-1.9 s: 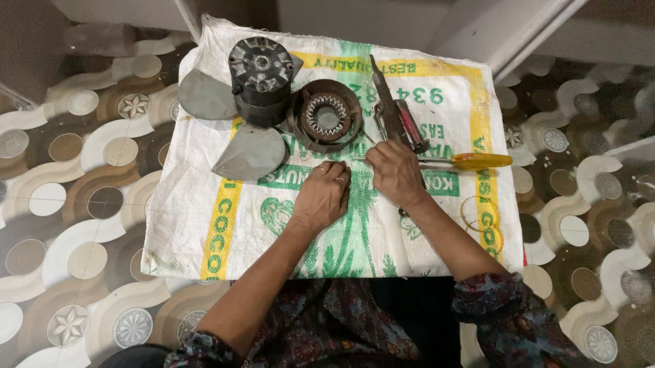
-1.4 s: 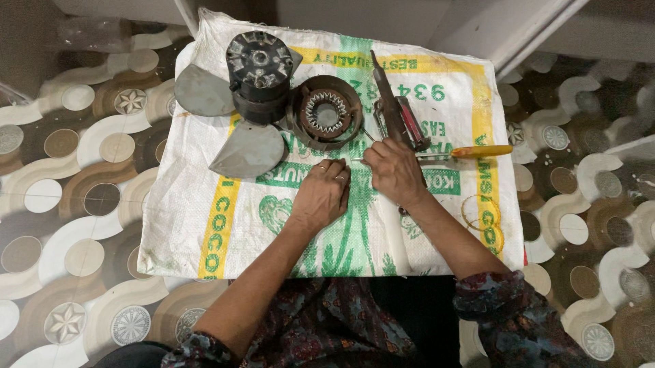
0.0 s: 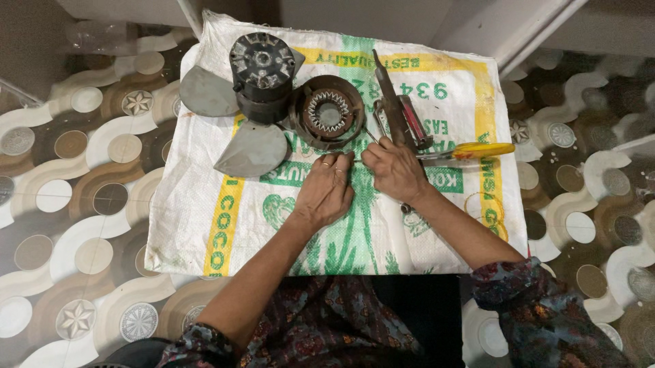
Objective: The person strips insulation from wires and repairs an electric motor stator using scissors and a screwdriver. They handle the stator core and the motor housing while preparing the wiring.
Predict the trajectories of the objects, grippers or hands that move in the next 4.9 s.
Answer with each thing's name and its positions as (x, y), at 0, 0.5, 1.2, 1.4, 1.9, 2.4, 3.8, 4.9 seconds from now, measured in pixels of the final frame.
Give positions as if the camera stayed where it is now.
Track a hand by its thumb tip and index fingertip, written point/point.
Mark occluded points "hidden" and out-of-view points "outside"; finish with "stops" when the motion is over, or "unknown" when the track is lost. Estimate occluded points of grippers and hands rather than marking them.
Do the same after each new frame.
yellow-handled scissors: (450, 153) (452, 155) (433, 152) stops
small white insulation strip: (357, 160) (358, 161) (343, 156) (344, 157) (346, 143) (349, 129) (347, 135) (349, 129)
left hand: (347, 185)/(349, 152) (347, 187)/(348, 154) (334, 177)/(334, 144) (340, 176)/(336, 147) (345, 148)/(344, 137) (348, 131)/(346, 128) (343, 132)/(340, 130) (348, 131)/(350, 125)
right hand: (380, 165)/(375, 166) (382, 168)/(377, 167) (352, 168)/(352, 157) (357, 161)/(355, 153) (355, 143)/(351, 136) (355, 135)/(355, 128) (350, 143)/(350, 134) (356, 135)/(356, 135)

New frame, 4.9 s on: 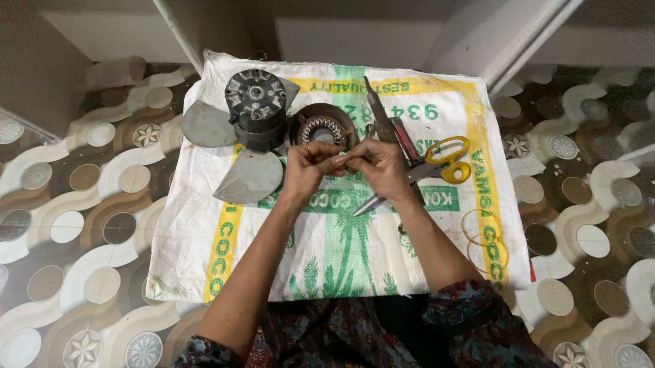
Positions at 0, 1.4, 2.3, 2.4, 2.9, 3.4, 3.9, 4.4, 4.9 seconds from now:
round rusty motor stator: (322, 133) (322, 133) (341, 151) (340, 152) stops
small white insulation strip: (342, 155) (349, 147) (353, 159) (357, 160) (351, 161) hidden hidden hidden hidden
left hand: (341, 157)/(343, 151) (334, 134)/(337, 135) (357, 128)/(350, 114) (356, 126)/(351, 113) (358, 126)/(355, 119) stops
right hand: (348, 161)/(349, 161) (350, 151)/(352, 152) (356, 164)/(360, 163) (360, 164)/(362, 163) (359, 164)/(358, 162) stops

